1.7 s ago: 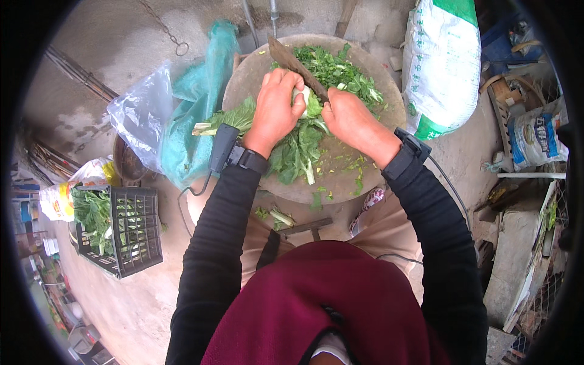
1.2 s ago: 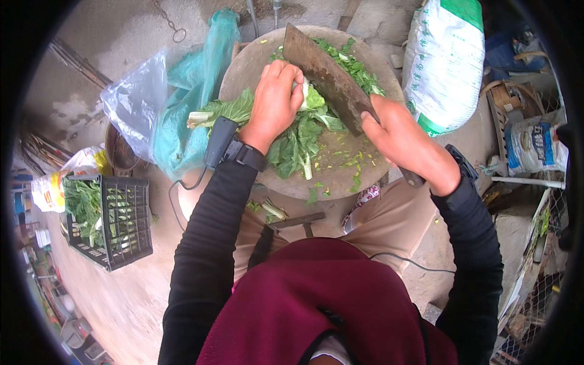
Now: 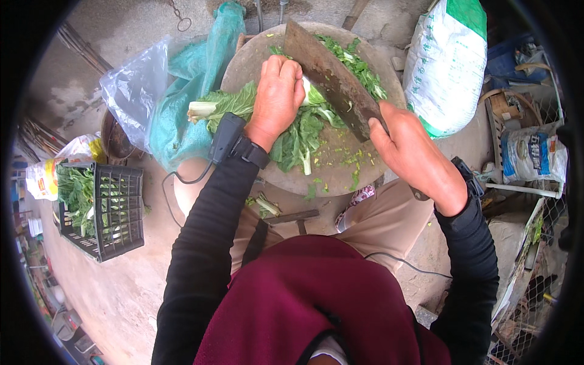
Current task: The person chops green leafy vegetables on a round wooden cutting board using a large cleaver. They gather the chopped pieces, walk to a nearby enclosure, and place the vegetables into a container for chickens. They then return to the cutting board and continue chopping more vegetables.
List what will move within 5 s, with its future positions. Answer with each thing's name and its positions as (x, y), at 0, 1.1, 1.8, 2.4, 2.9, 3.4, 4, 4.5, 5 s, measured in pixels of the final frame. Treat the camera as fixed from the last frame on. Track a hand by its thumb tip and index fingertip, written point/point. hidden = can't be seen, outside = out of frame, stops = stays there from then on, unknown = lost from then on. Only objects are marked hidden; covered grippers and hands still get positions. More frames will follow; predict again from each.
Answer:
large metal cleaver: (332, 78) (308, 59) (310, 65) (291, 69) (321, 73) (327, 73) (304, 62) (340, 40) (352, 48)
bunch of leafy greens: (270, 113) (264, 115) (265, 117) (260, 114) (266, 110) (261, 90) (263, 101) stops
left hand: (297, 80)/(296, 73) (287, 88)/(289, 81) (286, 91)/(286, 85) (294, 92)/(272, 63) (289, 123)/(284, 86) (279, 102)/(272, 54) (286, 103)/(269, 76) (287, 104)/(272, 73) (288, 103)/(273, 73)
right hand: (371, 119)/(380, 122) (340, 99)/(347, 103) (349, 106)/(357, 111) (319, 109)/(327, 111) (339, 116)/(340, 119) (347, 113)/(349, 119) (339, 96)/(347, 99) (356, 86)/(360, 89) (373, 87)/(379, 91)

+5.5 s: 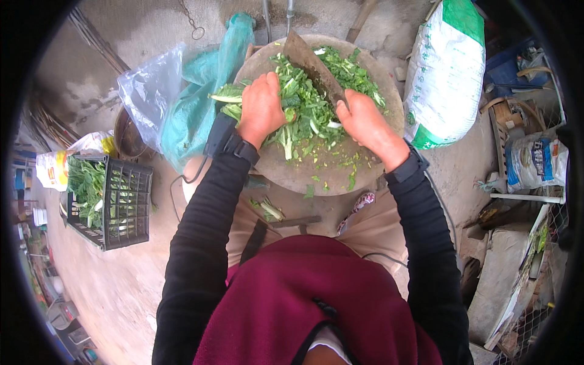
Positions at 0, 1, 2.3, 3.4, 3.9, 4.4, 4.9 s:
large metal cleaver: (314, 69) (321, 73) (294, 74) (312, 96) (313, 100) (294, 80) (317, 78)
bunch of leafy greens: (266, 108) (272, 113) (273, 114) (270, 121) (269, 121) (269, 117) (266, 114)
left hand: (289, 108)/(275, 81) (298, 95)/(290, 79) (297, 97)/(297, 92) (291, 105)/(292, 100) (287, 105)/(287, 98) (305, 126)/(270, 79) (284, 130)/(277, 101)
right hand: (339, 103)/(346, 105) (348, 124)/(355, 127) (322, 109)/(331, 112) (343, 130)/(351, 132) (346, 134)/(356, 138) (318, 114)/(325, 115) (336, 117)/(341, 120)

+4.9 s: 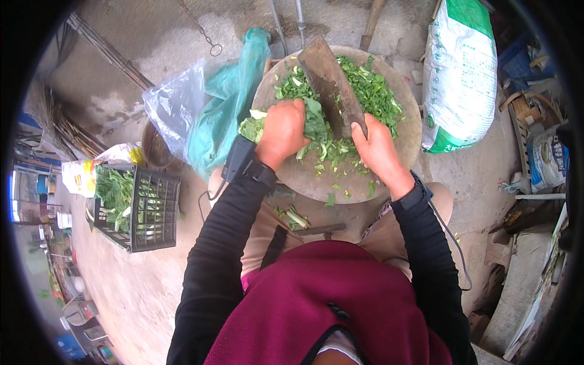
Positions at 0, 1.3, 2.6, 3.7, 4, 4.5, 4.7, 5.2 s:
large metal cleaver: (331, 88) (325, 95) (324, 105) (314, 105) (305, 91) (294, 92) (311, 109) (303, 100)
bunch of leafy greens: (287, 125) (297, 125) (292, 132) (289, 141) (287, 138) (285, 141) stops
left hand: (305, 139)/(296, 112) (311, 114)/(313, 107) (310, 117)/(308, 110) (306, 122)/(304, 118) (304, 123)/(302, 118) (303, 124)/(300, 119) (303, 126)/(300, 122) (312, 131)/(287, 100)
right hand: (353, 125)/(358, 127) (356, 134)/(366, 136) (356, 134)/(365, 136) (345, 135)/(355, 136) (337, 125)/(346, 126) (325, 121)/(335, 123) (344, 138)/(354, 140) (332, 131)/(340, 130)

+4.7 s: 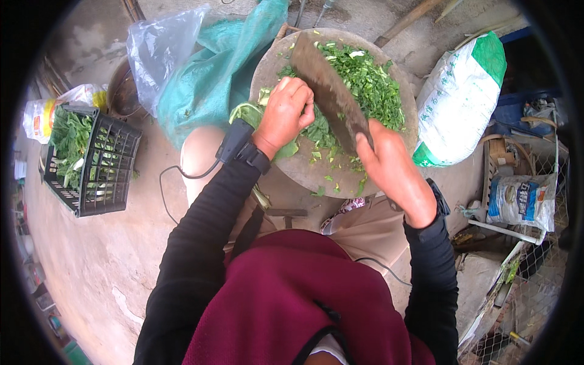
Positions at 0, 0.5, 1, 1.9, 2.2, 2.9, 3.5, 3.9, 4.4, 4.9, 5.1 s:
large metal cleaver: (330, 91) (319, 78) (339, 70) (337, 67) (339, 69) (337, 68) (356, 68) (360, 81) (345, 98) (343, 96) (327, 82)
bunch of leafy greens: (281, 117) (280, 114) (297, 112) (314, 103) (321, 104) (315, 102) (321, 102) (320, 101) (319, 113) stops
left hand: (307, 105)/(307, 100) (313, 113)/(301, 72) (334, 112)/(325, 79) (303, 93)/(311, 93) (307, 88)/(317, 75) (310, 94)/(308, 82) (310, 100)/(317, 86) (309, 98)/(314, 73) (309, 106)/(318, 97) stops
right hand: (357, 132)/(365, 136) (339, 120)/(346, 120) (354, 111)/(359, 113) (351, 111)/(358, 114) (351, 112)/(359, 116) (350, 114)/(359, 116) (373, 119)/(380, 122) (375, 133)/(382, 137) (368, 138)/(373, 138) (372, 141)/(379, 145) (351, 122)/(359, 125)

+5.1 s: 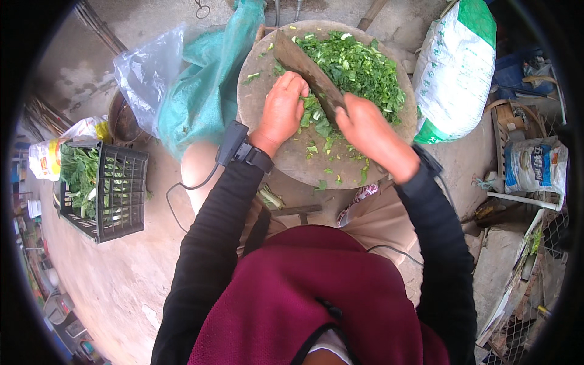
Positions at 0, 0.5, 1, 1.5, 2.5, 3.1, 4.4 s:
large metal cleaver: (308, 75) (322, 86) (309, 72) (315, 88) (298, 64) (295, 72) (309, 57)
bunch of leafy greens: (307, 109) (306, 110) (298, 106) (301, 112) (299, 114) (297, 117) (289, 98)
left hand: (297, 103)/(303, 93) (296, 102)/(300, 91) (288, 102)/(291, 88) (292, 106)/(295, 96) (288, 107)/(288, 99) (289, 115)/(288, 103) (275, 122)/(268, 101)
right hand: (341, 110)/(351, 112) (353, 123)/(363, 125) (335, 111)/(344, 109) (354, 128)/(365, 128) (332, 106)/(344, 108) (325, 109)/(334, 109) (344, 102)/(354, 102)

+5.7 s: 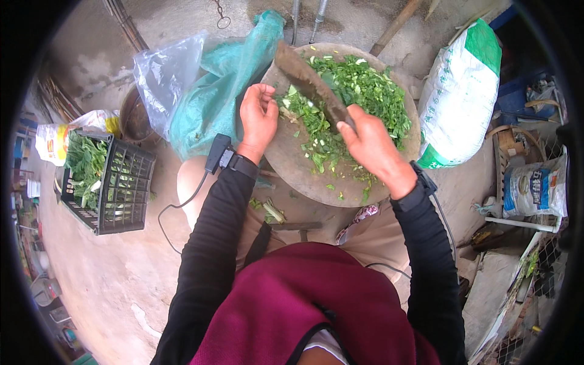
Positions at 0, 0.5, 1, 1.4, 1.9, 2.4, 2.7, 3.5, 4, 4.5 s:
large metal cleaver: (312, 84) (334, 76) (350, 66) (338, 61) (321, 85) (299, 95) (323, 83) (309, 72) (331, 59) (330, 69)
bunch of leafy greens: (305, 111) (312, 105) (329, 104) (325, 112) (321, 119) (309, 127) stops
left hand: (271, 102)/(271, 92) (304, 117)/(294, 97) (311, 118)/(323, 104) (315, 118)/(315, 113) (308, 119)/(308, 114) (268, 102)/(267, 95) (274, 104)/(273, 97) (276, 104)/(274, 98) (278, 108)/(278, 100) (278, 110)/(279, 100)
right hand: (342, 124)/(352, 122) (359, 116)/(366, 115) (371, 110)/(380, 112) (353, 115)/(363, 116) (343, 125)/(353, 123) (335, 132)/(345, 131) (350, 121)/(359, 118) (336, 127)/(345, 125) (360, 100)/(366, 98) (356, 105)/(363, 103)

